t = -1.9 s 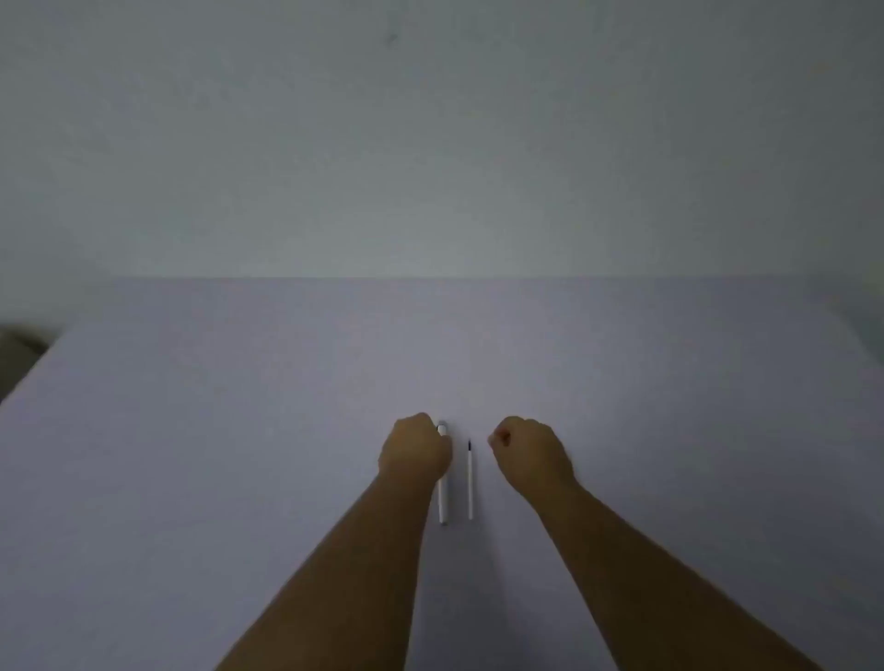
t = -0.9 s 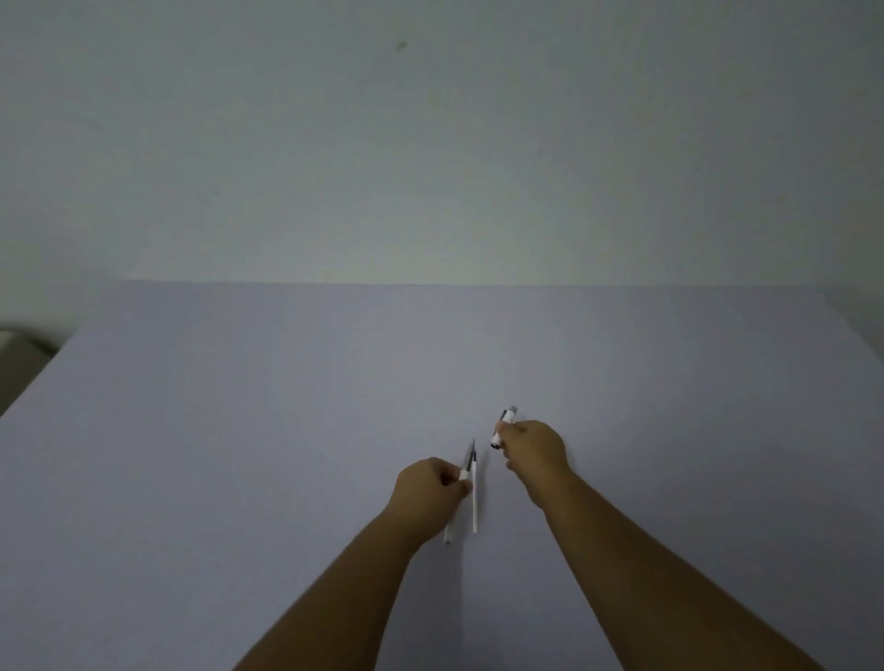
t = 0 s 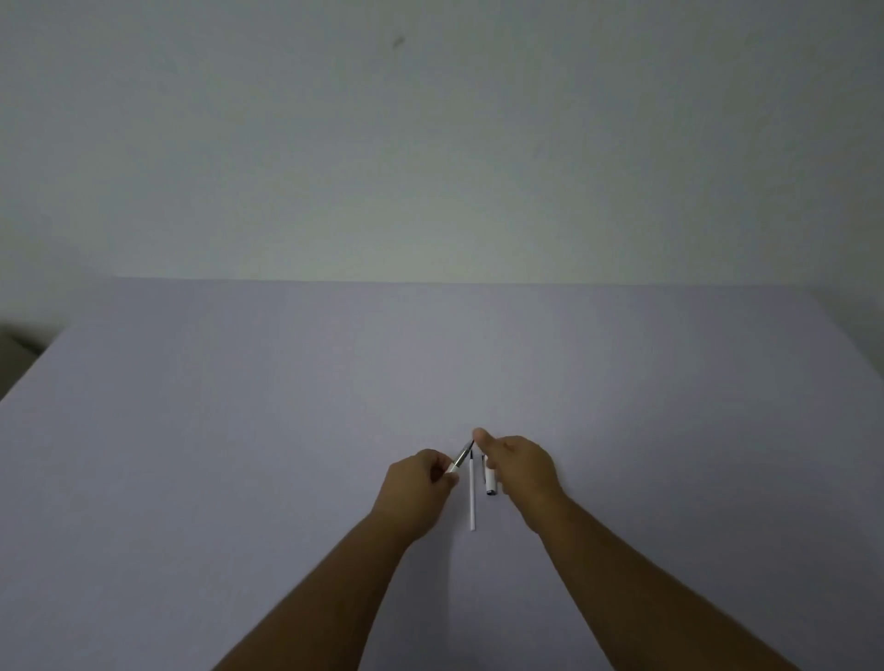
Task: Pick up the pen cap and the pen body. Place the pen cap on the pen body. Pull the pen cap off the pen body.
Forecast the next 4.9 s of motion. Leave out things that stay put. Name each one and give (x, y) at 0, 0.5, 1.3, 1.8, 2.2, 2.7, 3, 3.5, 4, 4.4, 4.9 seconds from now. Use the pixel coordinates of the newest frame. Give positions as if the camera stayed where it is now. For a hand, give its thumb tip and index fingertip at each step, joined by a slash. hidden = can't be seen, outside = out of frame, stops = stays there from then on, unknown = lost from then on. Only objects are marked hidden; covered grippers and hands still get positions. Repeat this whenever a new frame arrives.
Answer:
white pen body: (441, 483) (447, 471) (454, 468) (455, 467) (452, 465) (450, 463) (447, 453) (441, 472) (442, 508) (448, 514) (464, 512)
metal pen tip section: (464, 454) (476, 459) (492, 459) (481, 463) (486, 456) (492, 448) (489, 429) (511, 388) (504, 479) stops
clear ink refill with dark ink: hidden hidden hidden hidden hidden hidden hidden (462, 461) (451, 454) (459, 462) (512, 435)
left hand: (450, 461)/(447, 461) (455, 462)/(463, 474) (462, 455)/(462, 467) (461, 458)/(460, 471) (459, 454)/(458, 470) (458, 452)/(457, 471) (454, 442)/(457, 459) (455, 434)/(464, 443) (452, 460)/(458, 468) (456, 465)/(464, 473) (473, 462)/(480, 474)
right hand: (477, 430)/(481, 457) (473, 447)/(470, 458) (485, 470)/(483, 460) (480, 464)/(482, 465) (474, 461)/(474, 454) (476, 462)/(473, 445) (486, 432)/(480, 430) (503, 391)/(501, 390) (507, 480)/(509, 483) (510, 473)/(509, 478) (518, 420)/(511, 430)

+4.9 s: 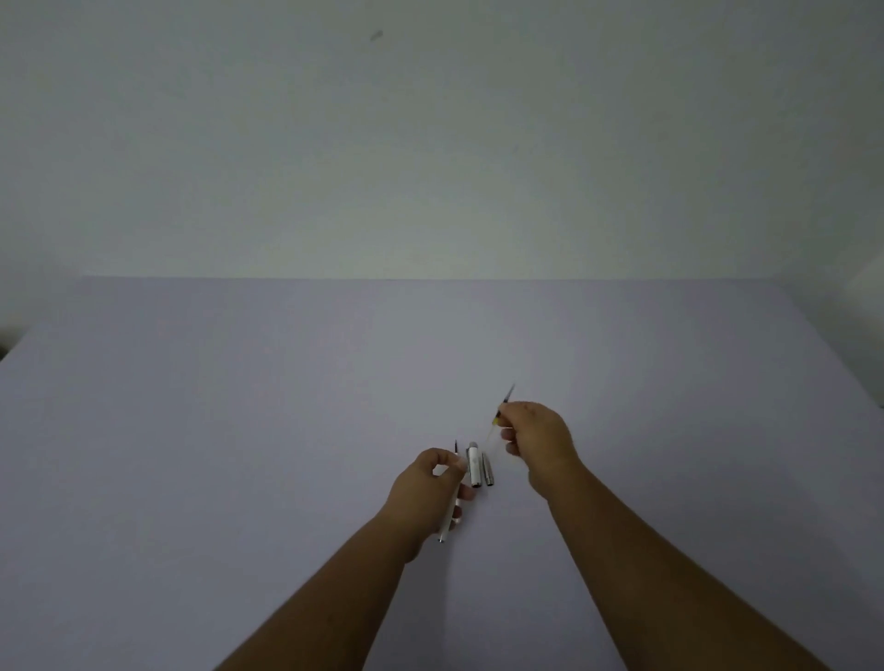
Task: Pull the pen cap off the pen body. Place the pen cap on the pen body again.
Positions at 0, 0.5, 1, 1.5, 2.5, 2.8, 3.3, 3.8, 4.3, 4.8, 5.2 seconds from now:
white pen body: (450, 504) (437, 499) (421, 497) (406, 489) (455, 472) (442, 474) (434, 480) (435, 479) (444, 474) (449, 472) (450, 470)
metal pen tip section: (488, 469) (488, 469) (488, 469) (488, 469) (488, 469) (488, 469) (485, 461) (488, 419) (478, 428) (472, 447) (470, 453)
white ink refill: (456, 450) (456, 450) (456, 480) (438, 457) (465, 459) (458, 453) (450, 459) (454, 459) (460, 455) hidden hidden
clear ink refill with dark ink: (496, 419) (502, 477) hidden hidden (503, 497) stops
left hand: (459, 454)/(466, 465) (451, 481)/(450, 470) (432, 478)/(429, 473) (415, 491)/(410, 484) (465, 475)/(463, 466) (450, 481)/(448, 473) (441, 488)/(440, 479) (444, 485)/(442, 475) (453, 480)/(450, 470) (454, 478)/(456, 472) (454, 470)/(454, 463)
right hand: (502, 411)/(496, 421) (499, 459)/(516, 470) (462, 443)/(467, 452) (440, 443)/(442, 454) (470, 437)/(470, 449) (503, 449)/(499, 464) (491, 454)/(500, 462) (491, 419)/(483, 429) (478, 435)/(474, 438) (470, 451)/(464, 445) (462, 437)/(476, 458)

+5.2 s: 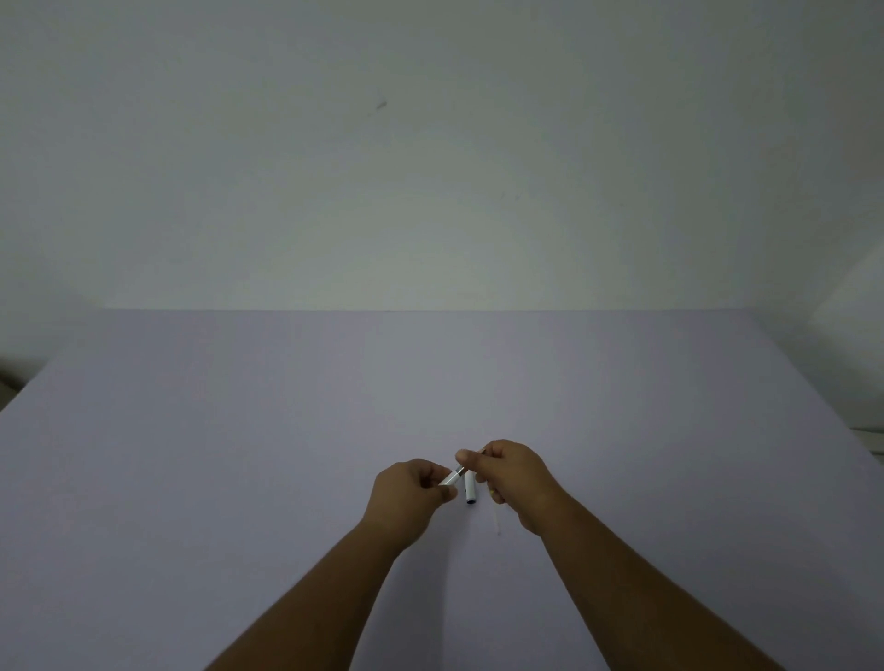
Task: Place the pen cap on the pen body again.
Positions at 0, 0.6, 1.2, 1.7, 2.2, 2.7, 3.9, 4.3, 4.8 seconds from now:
white pen body: (447, 481) (449, 480) (451, 476) (455, 477) (457, 477) (457, 480) (459, 474) (443, 480) (425, 509)
metal pen tip section: (466, 465) (471, 459) (474, 455) (476, 458) (477, 460) (480, 459) (482, 455) (455, 453) (434, 458)
left hand: (452, 481)/(451, 476) (454, 481)/(452, 474) (457, 476)/(455, 470) (460, 477)/(458, 471) (462, 478)/(462, 473) (464, 481)/(462, 476) (466, 472)/(463, 466) (452, 478)/(451, 480) (437, 495)/(438, 487)
right hand: (458, 450)/(471, 469) (459, 449)/(459, 459) (463, 444)/(460, 451) (461, 446)/(469, 466) (461, 443)/(476, 468) (464, 455)/(469, 467) (470, 444)/(467, 452) (480, 436)/(475, 459) (467, 462)/(478, 467)

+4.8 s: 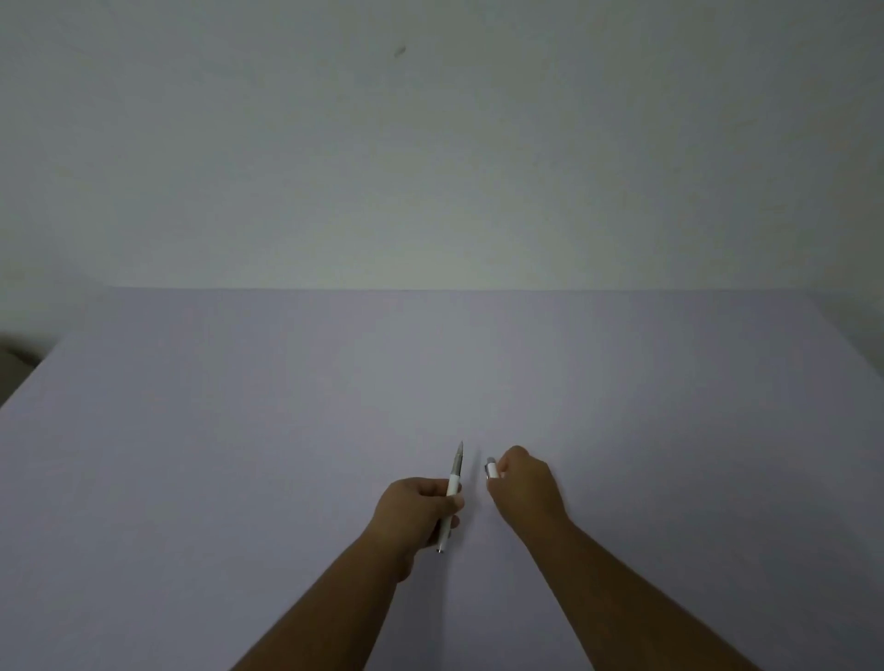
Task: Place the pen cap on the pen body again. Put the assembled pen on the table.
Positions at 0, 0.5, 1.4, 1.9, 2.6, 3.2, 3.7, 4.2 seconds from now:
white pen body: (447, 515) (461, 521) (479, 525) (487, 523) (486, 516) stops
white pen cap: (493, 473) (494, 432) (503, 454) (507, 452) (501, 448) (484, 459) stops
metal pen tip section: (457, 459) (480, 468) hidden hidden hidden hidden hidden hidden
left hand: (460, 500)/(462, 490) (476, 507)/(480, 498) (486, 496)/(501, 506) (496, 518)/(498, 509) (496, 512)/(497, 506) (490, 505)/(487, 502) (492, 500)/(483, 493) (492, 498)/(482, 498)
right hand: (492, 460)/(504, 465) (491, 434)/(486, 434) (492, 450)/(489, 457) (496, 451)/(494, 456) (493, 447)/(491, 455) (521, 491)/(529, 499) (512, 499)/(515, 507) (509, 501)/(515, 511)

